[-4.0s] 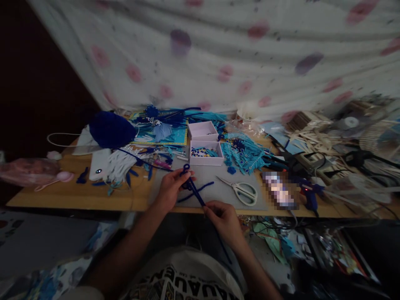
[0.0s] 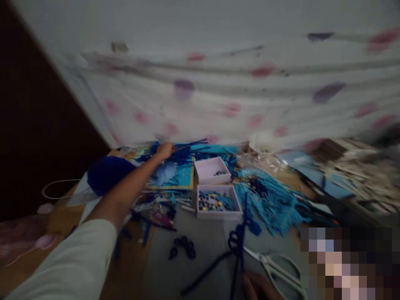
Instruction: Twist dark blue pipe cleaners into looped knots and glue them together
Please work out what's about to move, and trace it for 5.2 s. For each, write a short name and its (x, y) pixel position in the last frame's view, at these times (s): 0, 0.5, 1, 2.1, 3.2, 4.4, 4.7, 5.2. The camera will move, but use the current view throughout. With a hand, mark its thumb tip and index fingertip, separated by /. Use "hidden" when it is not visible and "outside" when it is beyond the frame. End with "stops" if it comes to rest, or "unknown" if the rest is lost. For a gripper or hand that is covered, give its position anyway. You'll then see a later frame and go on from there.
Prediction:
looped dark blue pipe cleaner: hidden (237, 248) (240, 254) outside (219, 275) (228, 277) (227, 277) (226, 286)
silver tinsel pipe cleaner: hidden (165, 118) (144, 29) (151, 255) (165, 220) (204, 251) (208, 250) (202, 243)
dark blue pipe cleaner with curved tip: (186, 145) (155, 98) hidden hidden hidden hidden hidden hidden
left hand: (179, 149)/(176, 145) (167, 115)/(165, 115) (142, 54)/(140, 49) (150, 245)/(144, 242) (217, 293)/(211, 272) (222, 288)/outside (222, 290)/outside (223, 295)/(220, 284)

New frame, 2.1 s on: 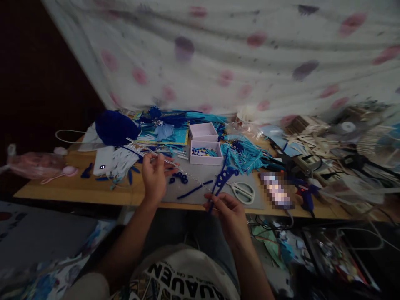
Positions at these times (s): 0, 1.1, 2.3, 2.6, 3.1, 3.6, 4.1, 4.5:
looped dark blue pipe cleaner: (221, 179) (205, 175) (210, 176) (210, 175) (209, 179) (209, 178) (209, 179) (210, 182)
silver tinsel pipe cleaner: (164, 162) (170, 149) (197, 166) (199, 165) (196, 161) (201, 158) (202, 160) (209, 160)
left hand: (164, 153)/(158, 157) (203, 182)/(200, 178) (206, 179)/(205, 188) (206, 180)/(204, 190) (207, 181)/(205, 181) (206, 180)/(204, 187) (206, 183)/(204, 188) (207, 185)/(205, 192)
right hand: (212, 196)/(213, 199) (193, 189)/(196, 197) (208, 185)/(208, 189) (209, 185)/(210, 187) (209, 189)/(211, 192) (213, 188)/(215, 192) (213, 188)/(216, 197) (215, 194)/(222, 205)

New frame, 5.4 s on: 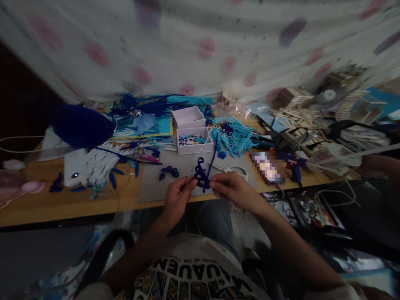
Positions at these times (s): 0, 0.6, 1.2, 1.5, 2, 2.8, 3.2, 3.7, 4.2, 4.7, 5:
looped dark blue pipe cleaner: (201, 173) (199, 175) (205, 167) (204, 166) (203, 166) (204, 166) (203, 167) (203, 169) (205, 168) (203, 169) (201, 172)
silver tinsel pipe cleaner: (201, 153) (177, 153) (161, 173) (164, 180) (168, 187) (155, 212) (153, 208) (159, 198) (167, 191) (172, 188) (181, 175)
left hand: (197, 179)/(196, 187) (180, 170)/(186, 173) (189, 174)/(190, 174) (186, 175)/(187, 176) (194, 179)/(189, 178) (191, 185)/(192, 184) (191, 184)/(195, 182) (194, 182)/(197, 182) (202, 190)/(199, 189) (198, 179)/(195, 180) (196, 175)/(189, 170)
right hand: (207, 184)/(214, 196) (203, 186)/(208, 198) (205, 174)/(204, 182) (203, 174)/(202, 184) (201, 174)/(201, 177) (203, 175)/(201, 181) (201, 176)/(200, 179) (201, 176)/(203, 179) (204, 174)/(205, 180) (203, 176)/(204, 182) (200, 179)/(203, 185)

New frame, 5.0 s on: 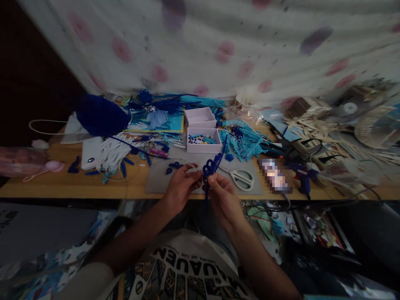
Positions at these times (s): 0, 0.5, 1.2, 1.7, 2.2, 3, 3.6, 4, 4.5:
looped dark blue pipe cleaner: (209, 169) (208, 169) (208, 165) (208, 165) (207, 166) (210, 170) (209, 175) (209, 182) (212, 179)
silver tinsel pipe cleaner: (189, 170) (183, 167) (179, 133) (169, 130) (192, 130) (205, 140) (214, 154) (209, 173) (211, 171)
left hand: (204, 171)/(197, 167) (207, 171)/(205, 169) (204, 170)/(201, 166) (202, 169)/(199, 167) (203, 172)/(201, 165) (205, 172)/(205, 165) (207, 178)/(207, 174) (207, 182)/(207, 180) (206, 178)/(204, 177)
right hand: (209, 176)/(210, 182) (206, 175)/(207, 182) (206, 172)/(206, 180) (205, 171)/(205, 179) (204, 174)/(204, 180) (208, 176)/(205, 184) (217, 171)/(214, 155) (216, 171)/(211, 175) (214, 169)/(214, 176)

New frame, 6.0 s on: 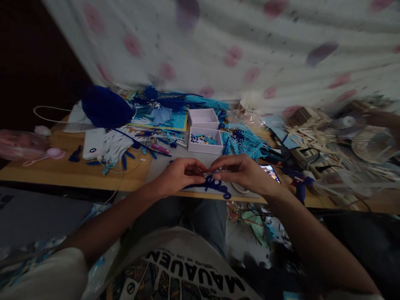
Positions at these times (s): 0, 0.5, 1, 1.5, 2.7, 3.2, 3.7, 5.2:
looped dark blue pipe cleaner: (211, 182) (211, 173) (206, 169) (210, 172) (205, 175) (208, 176) (209, 175) (214, 175)
left hand: (208, 184)/(207, 173) (205, 173)/(202, 167) (202, 169)/(202, 163) (206, 179)/(206, 168) (203, 172)/(204, 167) (207, 177)/(209, 170) (207, 177)/(208, 172) (210, 178)/(212, 176)
right hand: (213, 178)/(209, 174) (213, 172)/(209, 168) (209, 174)/(208, 172) (217, 178)/(211, 175) (211, 174)/(209, 173) (214, 171)/(212, 173) (211, 175)/(207, 171) (215, 166)/(214, 170)

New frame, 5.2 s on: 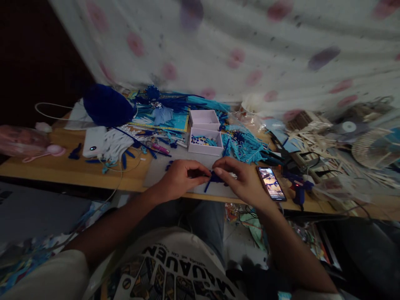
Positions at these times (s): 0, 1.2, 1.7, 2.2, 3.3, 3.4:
looped dark blue pipe cleaner: (214, 177) (211, 176) (212, 177) (213, 169) (204, 181) (204, 180)
left hand: (210, 179)/(212, 177) (208, 173)/(207, 171) (211, 174)/(209, 170) (185, 158)/(199, 158) (208, 178)/(204, 174) (209, 178)/(203, 173)
right hand: (216, 167)/(213, 172) (210, 166)/(212, 171) (208, 171)/(210, 171) (214, 162)/(218, 160) (210, 173)/(211, 171) (210, 173)/(210, 172)

